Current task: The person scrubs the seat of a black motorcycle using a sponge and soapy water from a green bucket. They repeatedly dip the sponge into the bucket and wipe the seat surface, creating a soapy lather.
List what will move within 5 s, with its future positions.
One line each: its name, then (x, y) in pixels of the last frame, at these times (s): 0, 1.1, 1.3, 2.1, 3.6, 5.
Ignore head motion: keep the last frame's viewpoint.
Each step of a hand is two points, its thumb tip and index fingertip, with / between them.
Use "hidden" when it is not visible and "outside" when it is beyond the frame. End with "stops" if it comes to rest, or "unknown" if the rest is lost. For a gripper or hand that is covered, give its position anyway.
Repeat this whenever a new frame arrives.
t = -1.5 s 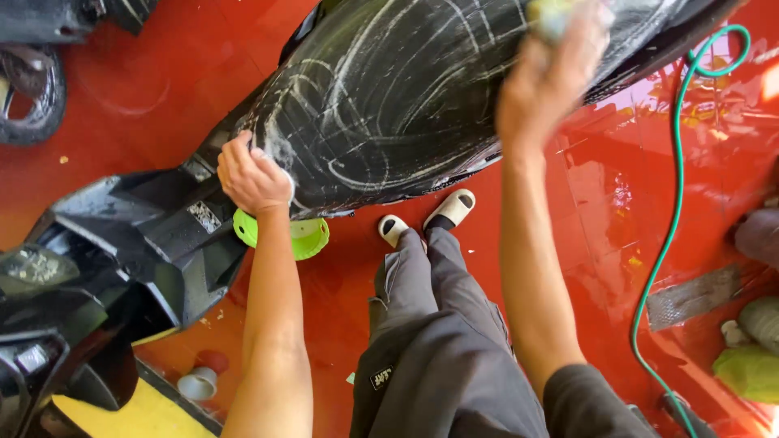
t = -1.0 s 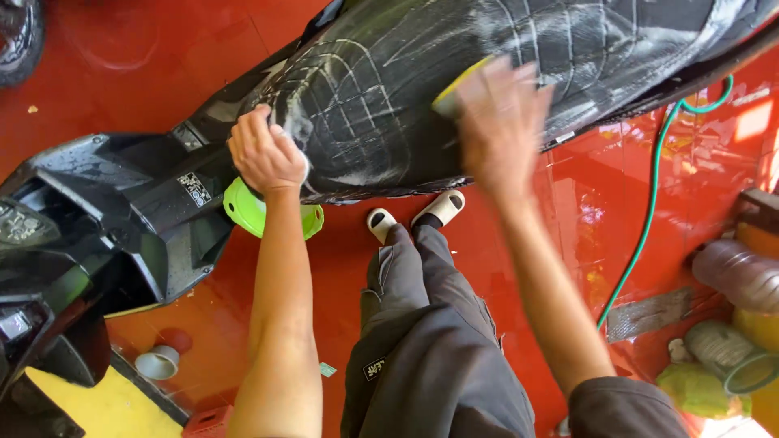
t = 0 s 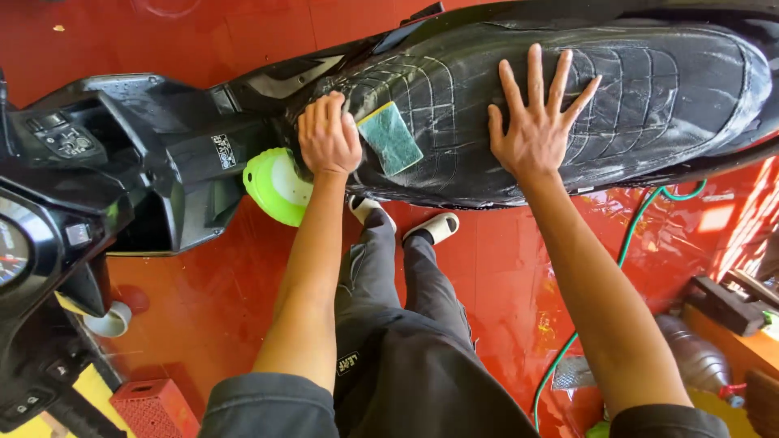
green and yellow sponge: (389, 139) (287, 153) (294, 127) (327, 107) (489, 66) (505, 58)
left hand: (348, 116)/(344, 99) (296, 154)/(288, 145) (292, 116)/(298, 115) (354, 102)/(349, 87) (513, 43)/(499, 16) (524, 47)/(519, 31)
right hand: (490, 107)/(503, 62) (497, 114)/(500, 71) (499, 113)/(503, 72) (495, 124)/(498, 81) (504, 136)/(508, 96) (505, 126)/(509, 85)

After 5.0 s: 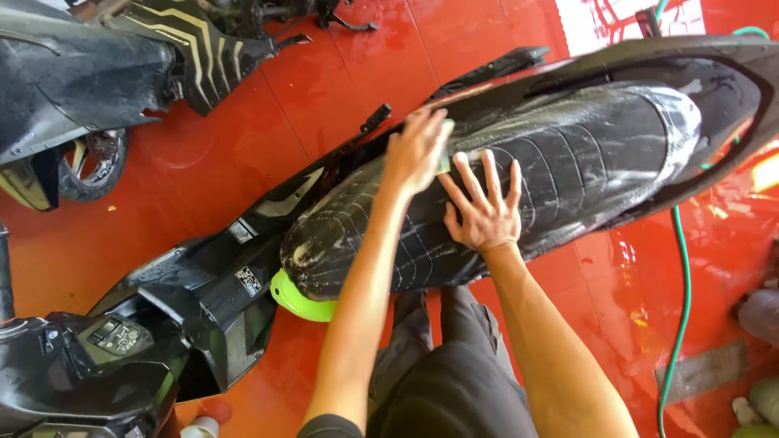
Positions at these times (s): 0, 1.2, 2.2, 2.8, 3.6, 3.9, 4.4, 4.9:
green and yellow sponge: (432, 148) (460, 153) (366, 191) (424, 179) (388, 211) (440, 276) (423, 230) (423, 230)
left hand: (445, 135)/(441, 116) (464, 141)/(459, 122) (377, 182)/(357, 164) (444, 177)/(422, 152) (406, 206)/(381, 183) (459, 272)/(445, 241) (369, 231)/(350, 210) (371, 230)/(353, 210)
right hand: (450, 204)/(440, 173) (457, 200)/(457, 176) (461, 195)/(456, 163) (462, 196)/(455, 166) (461, 198)/(453, 167) (461, 199)/(451, 169) (466, 194)/(459, 165) (464, 198)/(474, 162)

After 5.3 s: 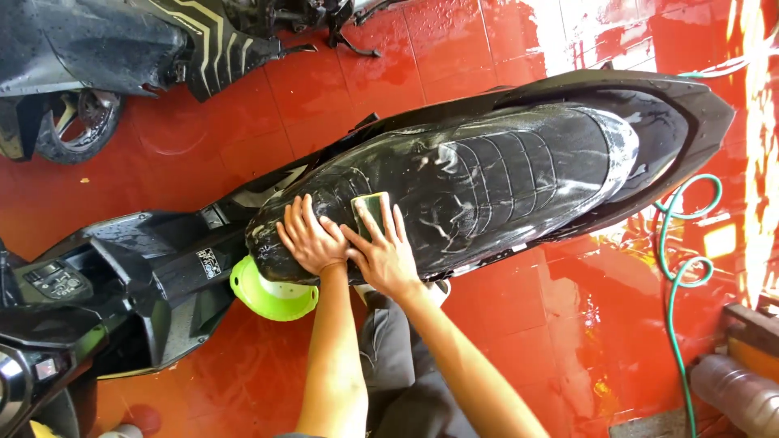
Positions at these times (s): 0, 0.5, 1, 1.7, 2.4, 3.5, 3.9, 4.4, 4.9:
green and yellow sponge: (374, 217) (569, 142) (528, 165) (506, 181) (540, 151) (515, 144) (533, 158) (406, 208) (489, 123)
right hand: (346, 248)/(343, 224) (537, 158)/(567, 123) (495, 183)/(501, 158) (478, 197)/(486, 168) (506, 163)/(529, 132) (478, 157)/(504, 130) (502, 177)/(516, 143) (402, 226)/(395, 196) (468, 148)/(479, 114)

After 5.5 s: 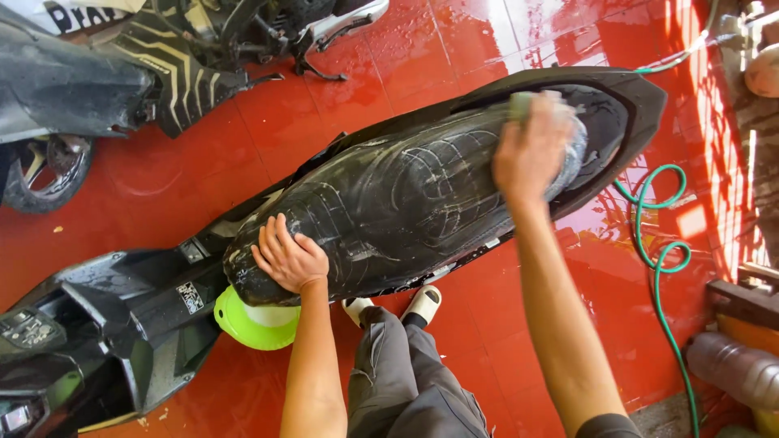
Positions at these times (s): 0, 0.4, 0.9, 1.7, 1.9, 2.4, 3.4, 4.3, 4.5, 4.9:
green and yellow sponge: (533, 113) (480, 204) (451, 169) (460, 218) (543, 151) (437, 224) (495, 108) (354, 233) (349, 250) (349, 250)
left hand: (298, 235)/(283, 214) (301, 231)/(287, 210) (298, 230)/(283, 210) (290, 232)/(274, 211) (294, 232)/(277, 212) (295, 229)/(277, 210) (297, 229)/(279, 208) (288, 227)/(272, 209) (285, 229)/(267, 210) (283, 232)/(264, 214)
right hand: (510, 129)/(531, 100) (470, 222)/(473, 193) (437, 189)/(447, 155) (448, 235)/(453, 201) (510, 170)/(537, 137) (418, 239)/(419, 204) (461, 130)/(493, 97) (354, 244)/(347, 216) (369, 248)/(356, 220) (404, 202)/(425, 168)

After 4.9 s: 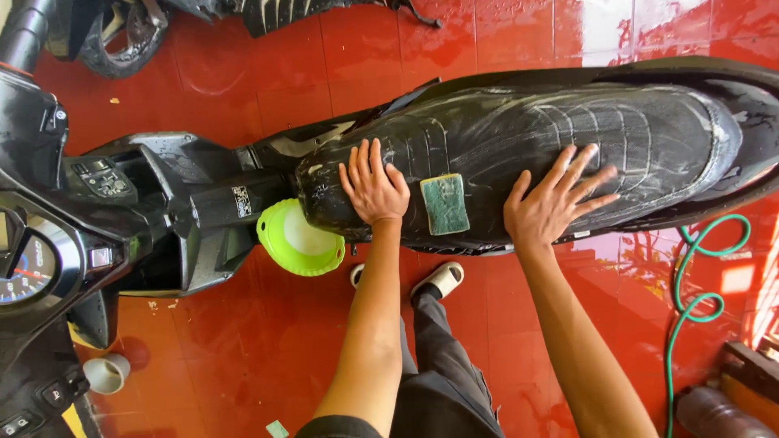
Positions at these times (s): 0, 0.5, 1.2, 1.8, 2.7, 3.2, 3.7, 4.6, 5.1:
green and yellow sponge: (444, 204) (444, 204) (396, 139) (388, 120) (473, 186) (407, 120) (415, 214) (393, 202) (336, 130)
left hand: (388, 165)/(376, 141) (396, 176)/(378, 151) (432, 141)/(413, 106) (420, 112)/(393, 102) (495, 186)/(488, 147) (428, 102)/(415, 106) (447, 217)/(439, 183) (424, 204)/(412, 168) (363, 120)/(350, 122)
right hand: (526, 173)/(568, 144) (527, 179)/(550, 144) (531, 174)/(558, 137) (537, 176)/(564, 140) (532, 180)/(557, 144) (530, 181)/(555, 146) (532, 182)/(557, 147) (533, 185)/(562, 148) (537, 183)/(563, 146)

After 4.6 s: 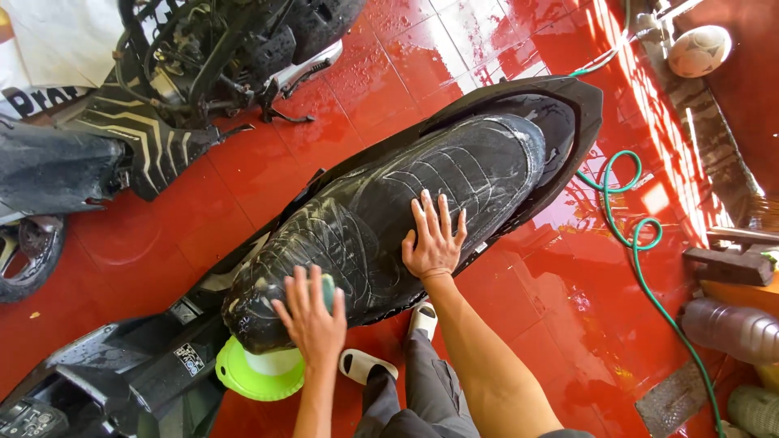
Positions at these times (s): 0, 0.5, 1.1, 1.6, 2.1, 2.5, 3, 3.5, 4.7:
green and yellow sponge: (318, 296) (250, 253) (284, 273) (330, 300) (376, 309) (291, 243) (274, 270) (287, 270) (385, 295)
left hand: (338, 289)/(313, 265) (264, 238)/(258, 242) (295, 261)/(273, 252) (351, 296)/(325, 272) (396, 303)/(374, 278) (314, 238)/(286, 227) (289, 257)/(265, 250) (307, 263)/(284, 249) (399, 289)/(382, 264)

